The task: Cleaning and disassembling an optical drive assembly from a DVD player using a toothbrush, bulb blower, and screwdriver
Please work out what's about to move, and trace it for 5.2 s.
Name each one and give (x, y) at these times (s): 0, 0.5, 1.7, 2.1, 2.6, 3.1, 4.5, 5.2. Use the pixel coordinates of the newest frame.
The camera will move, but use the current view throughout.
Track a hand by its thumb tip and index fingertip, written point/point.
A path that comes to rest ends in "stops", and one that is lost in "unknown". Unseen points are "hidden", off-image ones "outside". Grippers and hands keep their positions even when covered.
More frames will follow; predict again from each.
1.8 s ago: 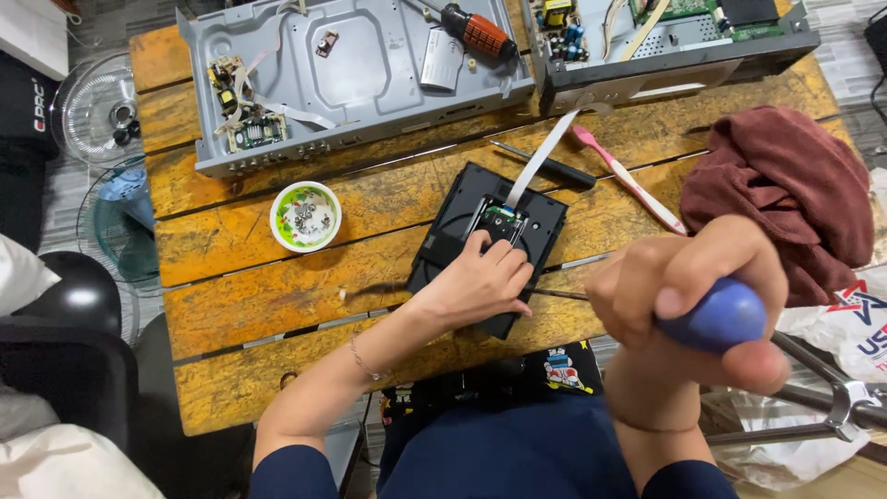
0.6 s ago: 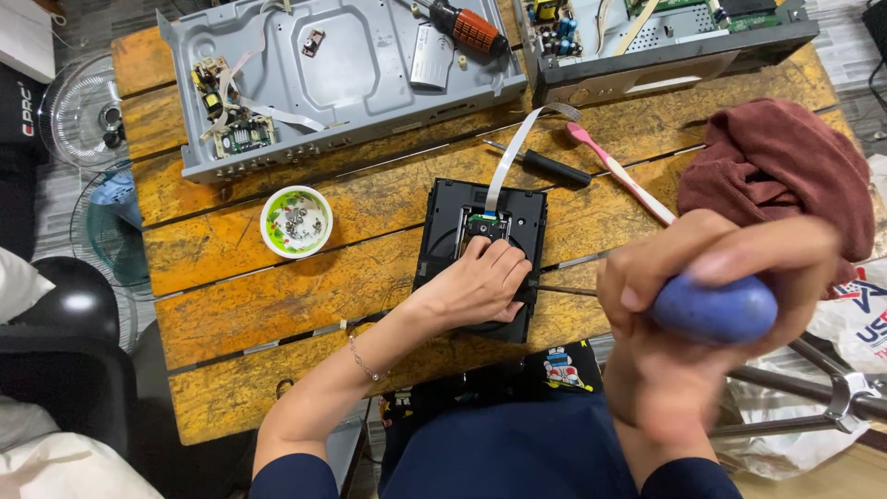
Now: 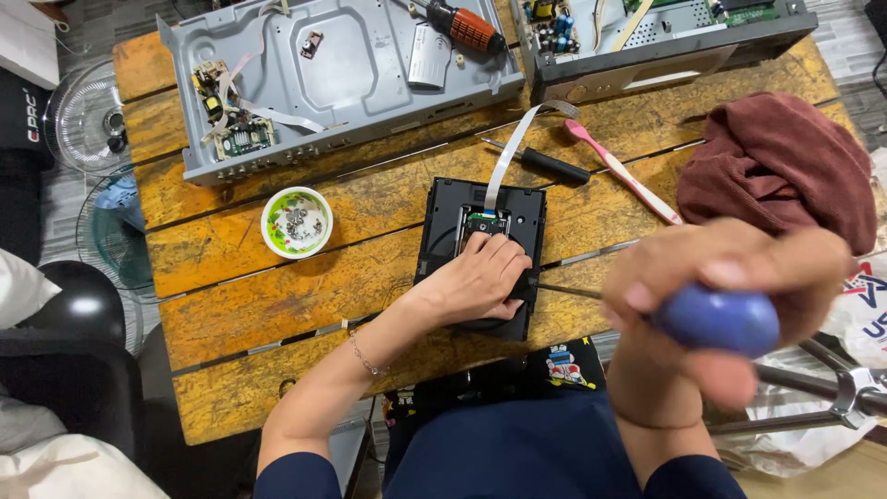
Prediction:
blue-handled long screwdriver: (700, 316) (695, 286) (677, 252) (701, 292) (729, 356) (724, 285) (690, 313) (584, 277)
right hand: (730, 388)/(724, 269) (757, 362)/(714, 243) (763, 287)/(664, 191) (787, 340)/(711, 254) (725, 452)/(724, 335) (793, 359)/(748, 224) (634, 325)/(645, 300) (543, 288)/(563, 270)

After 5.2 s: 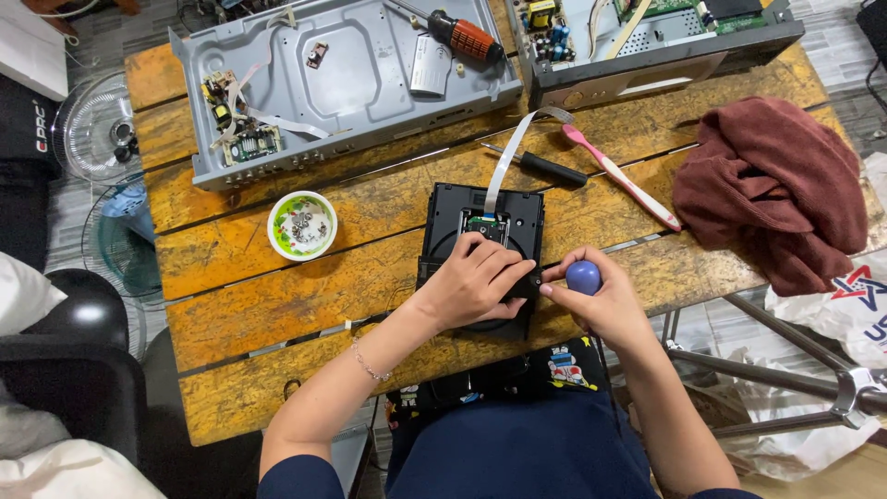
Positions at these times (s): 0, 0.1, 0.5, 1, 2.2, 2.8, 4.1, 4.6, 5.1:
blue-handled long screwdriver: (582, 277) (583, 276) (577, 276) (577, 276) (589, 313) (572, 295) (499, 141) stops
black plastic disc clamp plate: (431, 270) (432, 269) (434, 271) (436, 276) (496, 283) (469, 251) (421, 217) (436, 226) (430, 238)
pink and white toothbrush: (619, 176) (619, 176) (619, 176) (619, 176) (619, 176) (619, 176) (619, 159) (496, 204) (457, 254)
left hand: (524, 291)/(529, 263) (524, 289)/(534, 265) (540, 280)/(540, 280) (537, 279)/(534, 272) (302, 237)/(303, 231) (480, 263)/(460, 245) (389, 210)/(427, 188) (376, 208)/(416, 180) (374, 222)/(409, 184)
right hand: (543, 289)/(562, 271) (543, 288)/(564, 270) (539, 290)/(556, 270) (537, 290)/(555, 269) (540, 316)/(553, 281) (548, 304)/(530, 284) (610, 167)/(641, 137) (523, 240)/(510, 214) (510, 280)/(465, 245)

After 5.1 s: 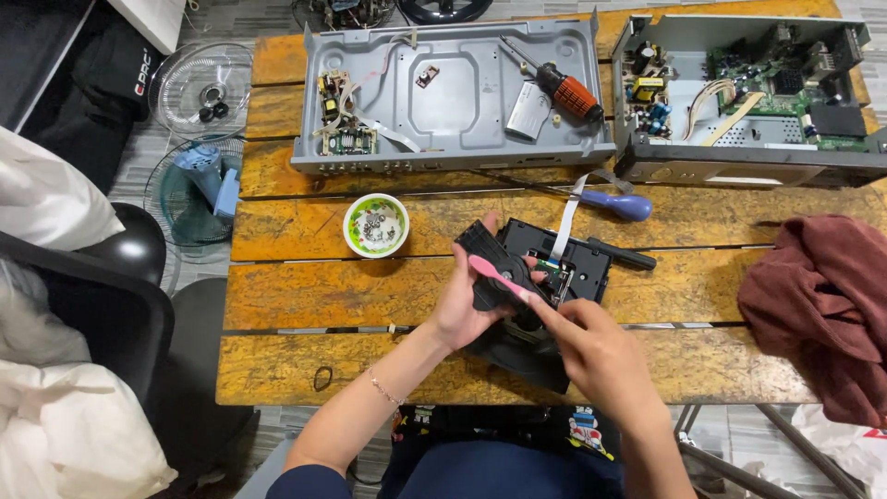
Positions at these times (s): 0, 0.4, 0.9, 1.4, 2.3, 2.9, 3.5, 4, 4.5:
black plastic disc clamp plate: (500, 272) (505, 278) (490, 270) (478, 261) (468, 256) (454, 249) (448, 254) (441, 250) (440, 251)
pink and white toothbrush: (524, 294) (546, 266) (530, 276) (517, 288) (508, 310) (494, 315) (519, 305) (530, 288) (528, 283)
left hand: (455, 244)/(493, 217) (452, 243)/(500, 225) (427, 233)/(503, 233) (421, 241)/(454, 206) (408, 251)/(446, 208) (391, 248)/(416, 201) (386, 259)/(407, 205) (376, 259)/(397, 205) (374, 258)/(397, 205)
right hand: (568, 332)/(536, 288) (565, 310)/(541, 280) (556, 317)/(534, 295) (557, 323)/(525, 287) (540, 358)/(516, 306) (529, 364)/(498, 316) (540, 361)/(526, 309) (549, 339)/(535, 297) (559, 342)/(534, 297)

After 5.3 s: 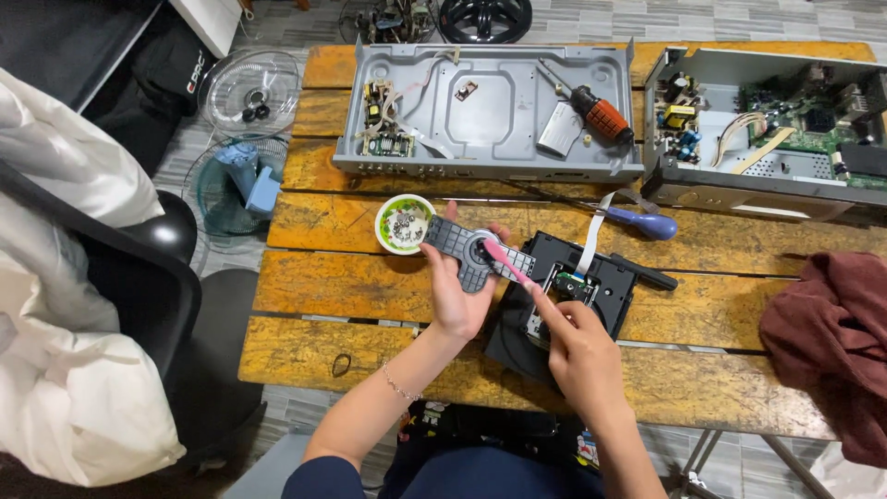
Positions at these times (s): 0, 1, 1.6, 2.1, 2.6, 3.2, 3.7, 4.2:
black plastic disc clamp plate: (478, 252) (492, 265) (493, 271) (491, 275) (480, 265) (473, 257) stops
pink and white toothbrush: (531, 286) (504, 295) (521, 289) (523, 291) (503, 294) (530, 296) (518, 308) (514, 296)
left hand: (419, 243)/(452, 205) (428, 251)/(472, 210) (450, 271)/(482, 219) (450, 276)/(484, 220) (451, 256)/(465, 216) (461, 256)/(468, 224) (432, 260)/(454, 218) (437, 261)/(465, 220)
right hand: (556, 338)/(526, 293) (533, 350)/(512, 301) (547, 344)/(525, 295) (549, 348)/(531, 297) (527, 347)/(516, 295) (542, 349)/(535, 298) (539, 367)/(524, 314) (533, 355)/(518, 302)

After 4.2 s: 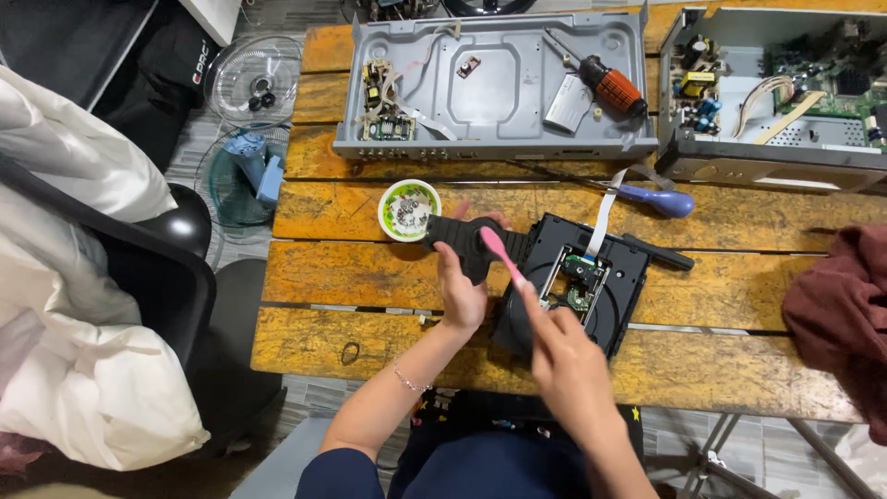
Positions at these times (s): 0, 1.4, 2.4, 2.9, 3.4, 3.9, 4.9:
black plastic disc clamp plate: (477, 241) (451, 236) (459, 237) (484, 252) (490, 259) (497, 268) (464, 250)
pink and white toothbrush: (520, 280) (527, 277) (535, 304) (537, 275) (515, 280) (524, 258) hidden
left hand: (438, 246)/(466, 202) (402, 247)/(412, 193) (445, 212)/(448, 194) (440, 216)/(465, 183) (443, 218)/(505, 202) (454, 226)/(513, 207) (408, 228)/(454, 196)
right hand: (540, 339)/(524, 286) (537, 344)/(532, 291) (554, 344)/(549, 307) (556, 331)/(542, 284) (545, 341)/(527, 285) (538, 319)/(527, 271) unknown

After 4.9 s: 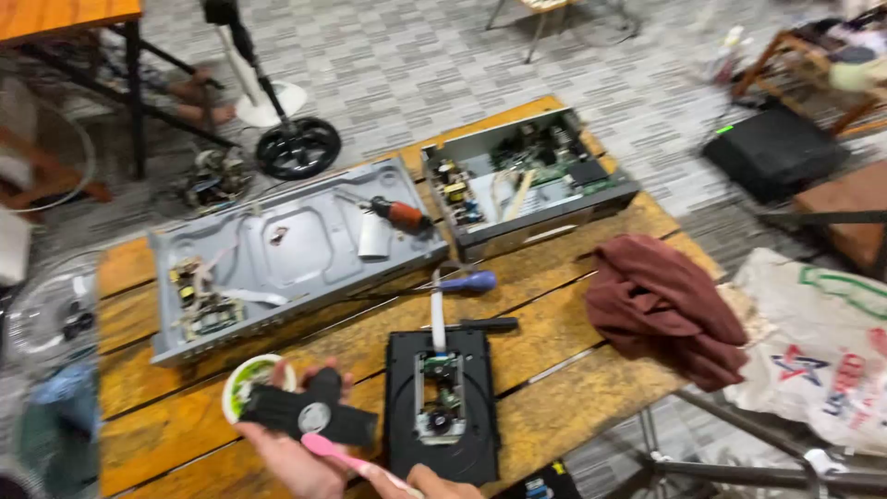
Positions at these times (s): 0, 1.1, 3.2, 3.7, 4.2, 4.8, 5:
black plastic disc clamp plate: (313, 414) (308, 422) hidden hidden (297, 436) (266, 438) (273, 432)
pink and white toothbrush: hidden (386, 408) hidden hidden (364, 456) (343, 462) (355, 427)
left hand: (240, 425)/(285, 366) (260, 418)/(273, 386) unknown

